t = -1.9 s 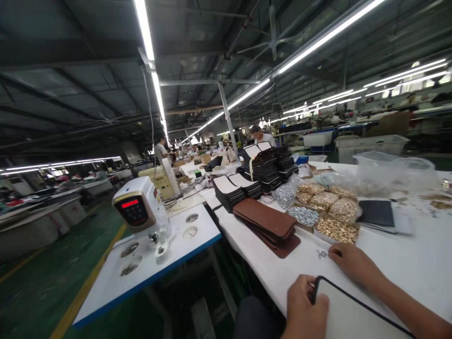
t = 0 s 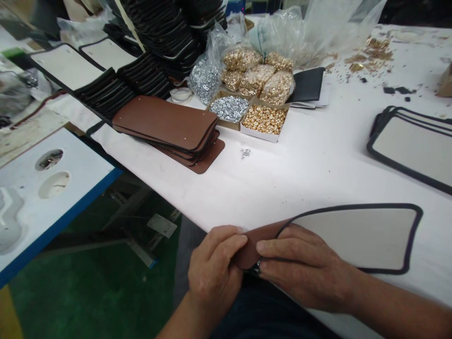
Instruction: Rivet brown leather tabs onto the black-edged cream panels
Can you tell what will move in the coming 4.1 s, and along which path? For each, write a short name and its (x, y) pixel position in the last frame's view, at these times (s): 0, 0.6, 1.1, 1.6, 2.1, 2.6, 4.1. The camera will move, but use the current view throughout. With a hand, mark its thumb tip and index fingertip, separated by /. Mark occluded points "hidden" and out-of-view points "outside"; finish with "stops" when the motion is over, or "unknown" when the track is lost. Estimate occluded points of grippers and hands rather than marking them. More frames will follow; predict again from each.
black-edged cream panel with brown back: (332, 240) (326, 234) (317, 233) (311, 236) (310, 236) (308, 237) (324, 253)
small silver rivet: (257, 269) (258, 259) (250, 230) (249, 226) (249, 224) (248, 223) hidden
left hand: (237, 245)/(247, 243) (243, 242)/(254, 236) (247, 226)/(252, 225) (247, 224)/(252, 225) (248, 223)/(254, 223) (244, 222)/(253, 218) (245, 227)/(250, 222)
right hand: (268, 270)/(262, 275) (267, 257)/(261, 258) (259, 234)/(251, 236) (257, 228)/(250, 229) (254, 225)/(251, 226) (252, 223)/(248, 214) (254, 221)/(253, 223)

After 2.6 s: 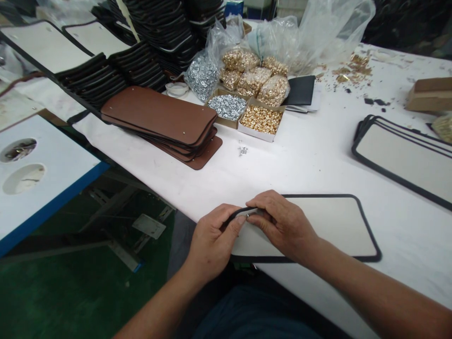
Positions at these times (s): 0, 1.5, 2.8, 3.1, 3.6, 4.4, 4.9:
black-edged cream panel with brown back: (305, 228) (318, 243) (225, 228) (209, 242) (244, 252) (234, 268) (239, 263)
small silver rivet: (247, 217) hidden (198, 152) (218, 157) (288, 196) hidden hidden
left hand: (244, 216)/(252, 212) (245, 221)/(250, 216) (166, 187)/(173, 180) (171, 177)/(183, 180) (236, 192)/(237, 199) (230, 236)/(240, 235) (228, 240)/(247, 240)
right hand: (251, 217)/(248, 208) (252, 215)/(252, 218) (235, 142)/(240, 140) (249, 141)/(248, 146) (283, 175)/(276, 180) (285, 265)/(279, 266) (282, 263)/(280, 266)

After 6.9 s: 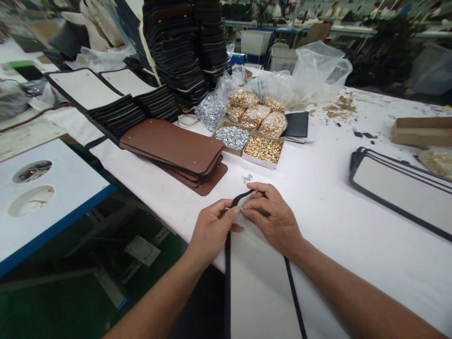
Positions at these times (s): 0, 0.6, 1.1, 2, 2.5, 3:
black-edged cream panel with brown back: (260, 278) (259, 279) (253, 283) (253, 281) (254, 277) (250, 274)

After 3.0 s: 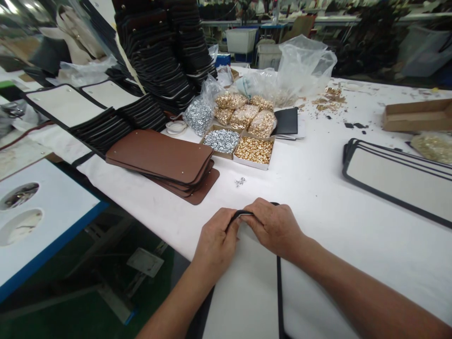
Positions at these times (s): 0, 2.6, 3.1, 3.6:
black-edged cream panel with brown back: (246, 287) hidden hidden (262, 296)
right hand: (245, 215)/(244, 215) (240, 181)/(242, 176) (248, 183)/(249, 177) (263, 177)/(262, 177)

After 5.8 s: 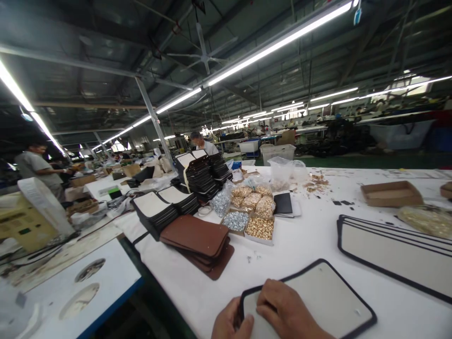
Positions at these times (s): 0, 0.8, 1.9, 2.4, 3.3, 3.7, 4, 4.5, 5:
black-edged cream panel with brown back: (311, 303) (319, 309) (316, 302) (302, 294) (298, 293) (302, 297) (301, 298) (299, 296) (297, 296)
small silver rivet: (357, 312) (350, 312) (342, 309) (332, 297) (323, 291) (328, 297) (328, 299) (325, 295) (322, 292)
small silver rivet: (321, 269) (343, 277) (330, 272) (316, 262) (309, 260) (312, 265) (312, 265) (311, 262) (307, 262)
small silver rivet: hidden outside (275, 333) (264, 317) (263, 312) (264, 310) (264, 308) (263, 313) (263, 313)
left hand: (255, 313)/(254, 299) (252, 333)/(259, 325) (263, 335)/(270, 322) (259, 311)/(266, 309) (260, 306)/(264, 312) (261, 307)/(266, 309) (260, 307)/(267, 306) (260, 305)/(265, 312) (259, 306)/(265, 312)
right hand: (262, 305)/(262, 310) outside (283, 337)/outside (270, 322)/(267, 325) (267, 314)/(266, 314) (269, 311)/(269, 305) (268, 311)/(261, 295) (269, 312)/(265, 314) (269, 313)/(267, 317)

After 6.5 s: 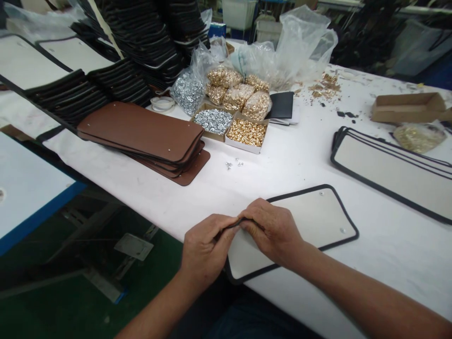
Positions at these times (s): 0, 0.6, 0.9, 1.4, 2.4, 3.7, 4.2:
black-edged cream panel with brown back: (293, 228) (303, 232) (307, 233) (311, 239) (263, 268) (247, 296) (244, 277)
small silver rivet: (343, 230) (359, 241) (359, 241) hidden hidden hidden hidden
small silver rivet: (321, 194) (336, 201) (339, 201) (371, 223) hidden hidden hidden
left hand: (236, 226)/(241, 222) (239, 228)/(246, 229) (240, 234)/(248, 233) (248, 236)/(246, 231) (208, 211)/(212, 214) (235, 222)/(249, 222) (240, 222)/(257, 217)
right hand: (244, 222)/(239, 221) (248, 224)/(247, 227) (250, 228)/(249, 233) (264, 193)/(264, 198) (267, 168)/(263, 170) (276, 256)/(270, 259) (275, 250)/(268, 251)

